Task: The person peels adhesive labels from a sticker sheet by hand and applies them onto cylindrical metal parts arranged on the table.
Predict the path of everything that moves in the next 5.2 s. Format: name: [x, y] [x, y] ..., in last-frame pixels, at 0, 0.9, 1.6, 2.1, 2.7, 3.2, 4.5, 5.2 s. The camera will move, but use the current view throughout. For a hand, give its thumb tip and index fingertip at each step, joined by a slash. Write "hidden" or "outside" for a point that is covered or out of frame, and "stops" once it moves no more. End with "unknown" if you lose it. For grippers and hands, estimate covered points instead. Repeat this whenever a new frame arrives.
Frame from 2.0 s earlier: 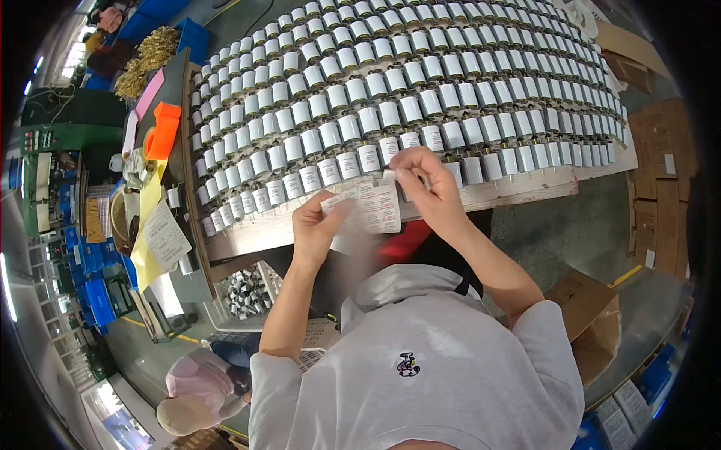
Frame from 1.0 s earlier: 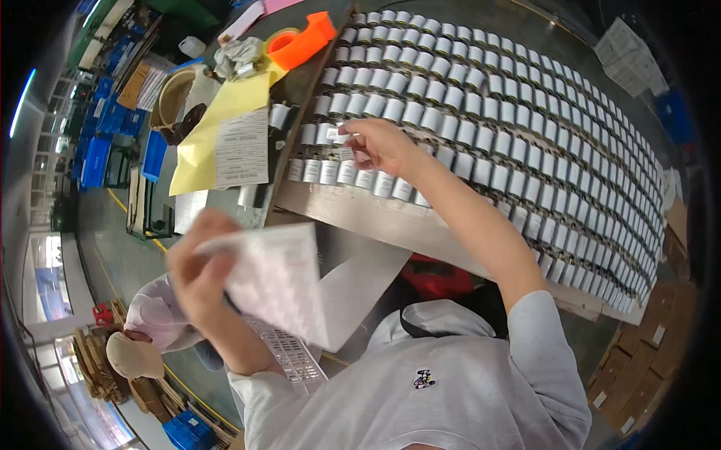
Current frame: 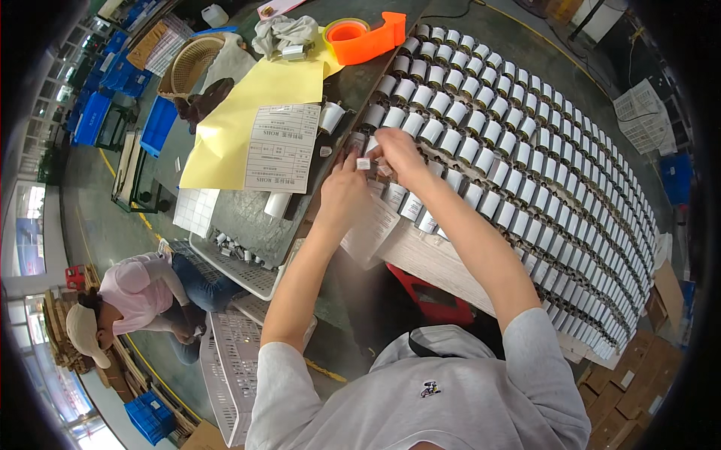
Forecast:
sticker sheet: [372, 231] [378, 232] [379, 237] [387, 236] [394, 221] [396, 246] [390, 244] [399, 245]
small white label: [363, 163] [384, 166] [393, 155] stops
small white label: hidden hidden hidden hidden hidden [403, 212] [414, 163] [413, 161]
left hand: [361, 183]/[357, 174] [373, 187]/[369, 177] [373, 190]/[372, 189] [393, 192]/[391, 176] [399, 182]/[395, 169] [404, 201]/[399, 192] [374, 216]/[382, 212] [397, 204]/[398, 197]
right hand: [375, 136]/[370, 141] [401, 126]/[401, 124] [419, 123]/[424, 121] [427, 131]/[432, 116] [446, 138]/[443, 133] [425, 189]/[423, 187] [421, 157]/[421, 169] [418, 162]/[419, 174]

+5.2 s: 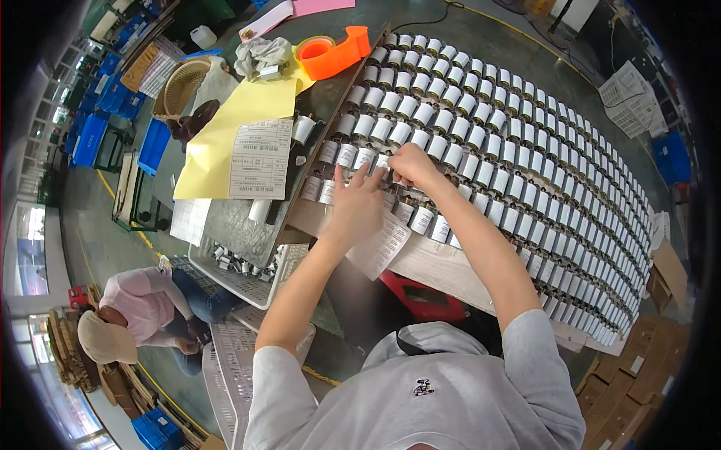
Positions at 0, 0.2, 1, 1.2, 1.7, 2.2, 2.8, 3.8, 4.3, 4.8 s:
sticker sheet: [380, 244] [381, 243] [391, 245] [395, 257] [407, 247] [409, 248] [410, 243] [415, 245] [412, 254] [389, 251]
small white label: hidden hidden hidden hidden hidden hidden [463, 225] [476, 186] [473, 181] [415, 173]
small white label: hidden hidden hidden hidden hidden hidden hidden hidden [433, 208] [413, 194]
left hand: [374, 205]/[375, 199] [376, 205]/[376, 197] [384, 217]/[381, 208] [395, 242]/[385, 226] [392, 222]/[385, 216] [387, 215]/[378, 221] [391, 215]/[391, 210] [407, 220]/[409, 211] [403, 224]/[404, 225] [381, 215]/[384, 212]
right hand: [393, 164]/[395, 175] [396, 164]/[396, 175] [420, 224]/[419, 216] [432, 231]/[432, 224] [433, 221]/[434, 210] [439, 224]/[439, 226] [444, 226]/[449, 234] [450, 207]/[461, 184] [445, 204]/[465, 172] [421, 167]/[414, 176]

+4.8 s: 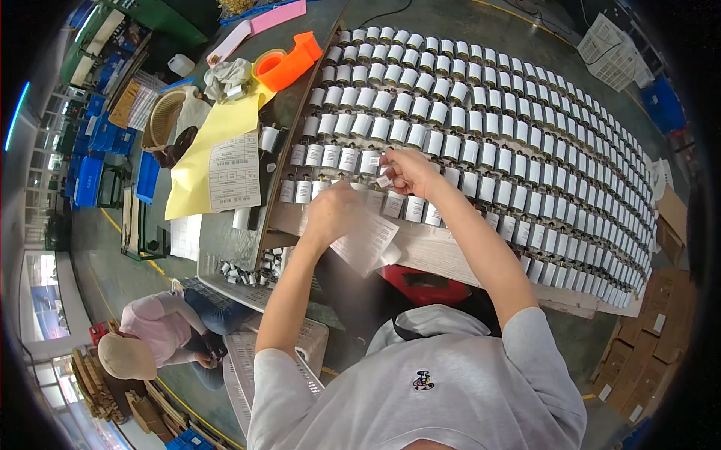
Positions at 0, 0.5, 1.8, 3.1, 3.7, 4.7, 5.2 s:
sticker sheet: [366, 241] [367, 238] [378, 241] [410, 240] [415, 249] [409, 246] [429, 239]
small white label: [383, 181] [376, 185] [409, 172] [411, 171] [411, 171] hidden hidden
small white label: hidden hidden hidden [421, 197] [437, 174] stops
left hand: [353, 207]/[355, 203] [361, 199]/[361, 197] [383, 199]/[380, 195] [406, 210]/[409, 190] [414, 226]/[418, 220] [418, 209]/[414, 198] [413, 206]/[410, 206]
right hand: [386, 154]/[381, 164] [382, 156]/[377, 166] [427, 143]/[431, 138] [420, 201]/[420, 198] [437, 169]/[437, 177] [464, 173]/[461, 186] [451, 218]/[452, 216]

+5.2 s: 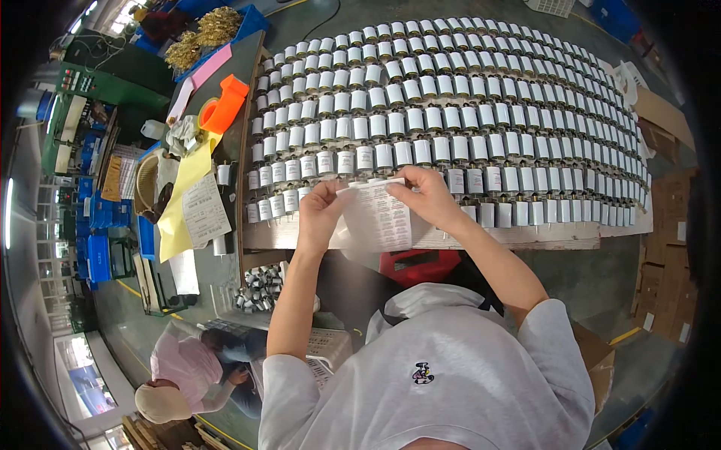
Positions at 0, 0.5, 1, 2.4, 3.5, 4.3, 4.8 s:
sticker sheet: [375, 216] [376, 211] [373, 208] [389, 227] [402, 225] [417, 222] [426, 225]
small white label: hidden hidden [388, 168] [386, 147] [389, 140] hidden hidden
small white label: hidden hidden [354, 174] [395, 165] [421, 158] [428, 143] [434, 141]
left hand: [349, 192]/[348, 192] [349, 188]/[352, 187] [353, 188]/[355, 183] [374, 207]/[376, 203] [392, 194]/[391, 191] [403, 187]/[405, 186] [422, 189]/[420, 177]
right hand: [389, 191]/[394, 189] [391, 188]/[400, 191] [394, 184]/[406, 193] [399, 142]/[397, 154] [416, 129]/[415, 138] [434, 120]/[440, 116] [435, 123]/[442, 117]

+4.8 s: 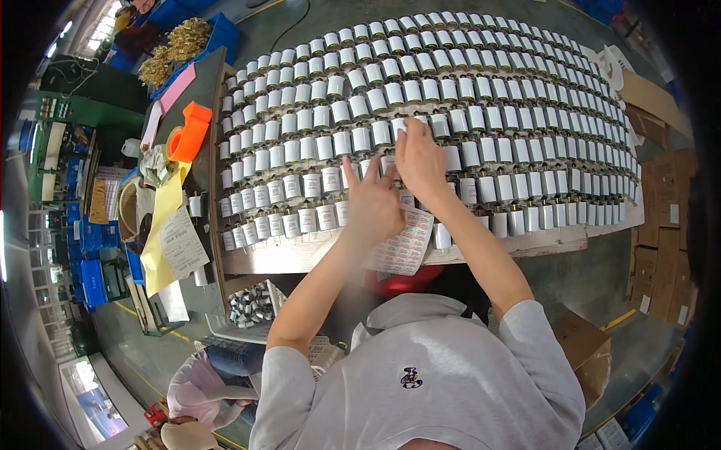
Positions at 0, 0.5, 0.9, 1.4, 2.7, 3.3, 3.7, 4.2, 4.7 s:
sticker sheet: [399, 242] [404, 239] [410, 241] [411, 238] [403, 233] [396, 230] [397, 227] [399, 224] [406, 229]
small white label: hidden [390, 193] [413, 160] [407, 161] [393, 170] [393, 170] [393, 170] hidden hidden
small white label: hidden hidden hidden hidden hidden hidden [422, 181] [424, 178] [432, 156]
left hand: [392, 205]/[390, 192] [390, 200]/[387, 197] [399, 215]/[402, 210] [400, 207]/[403, 197] [373, 204]/[368, 211] [371, 198]/[356, 210] [374, 195]/[376, 200] [383, 198]/[388, 190] [393, 196]/[398, 189]
right hand: [401, 135]/[409, 127] [401, 194]/[404, 188] [417, 153]/[422, 163] [414, 154]/[423, 165] [421, 207]/[420, 195] [424, 195]/[429, 199] [423, 193]/[434, 203] [430, 190]/[435, 183] [428, 180]/[436, 156]

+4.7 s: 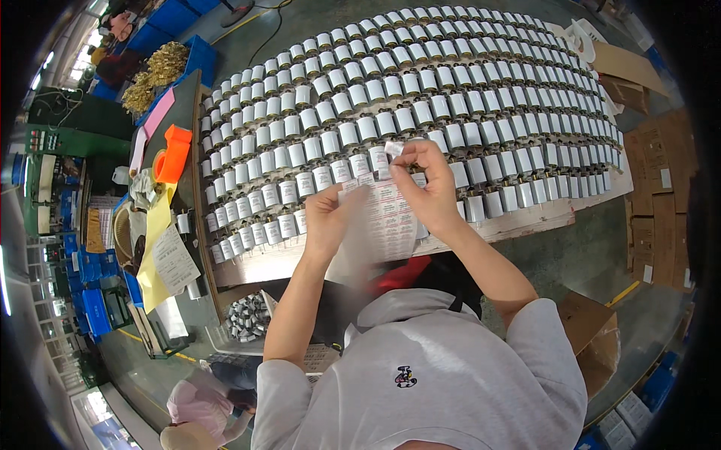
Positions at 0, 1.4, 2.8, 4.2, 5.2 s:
sticker sheet: [377, 223] [398, 231] [422, 223] [451, 223] [445, 215]
small white label: [393, 148] [378, 159] hidden hidden hidden
small white label: hidden [417, 167] [433, 142] [433, 142] hidden
left hand: [362, 193]/[366, 185] [398, 193]/[394, 181] [423, 182]/[420, 175] [447, 199]/[450, 199] [452, 169]/[446, 159]
right hand: [393, 172]/[398, 148] [414, 133]/[418, 145] [438, 112]/[445, 103] [464, 125]/[460, 131] [481, 113]/[481, 123]

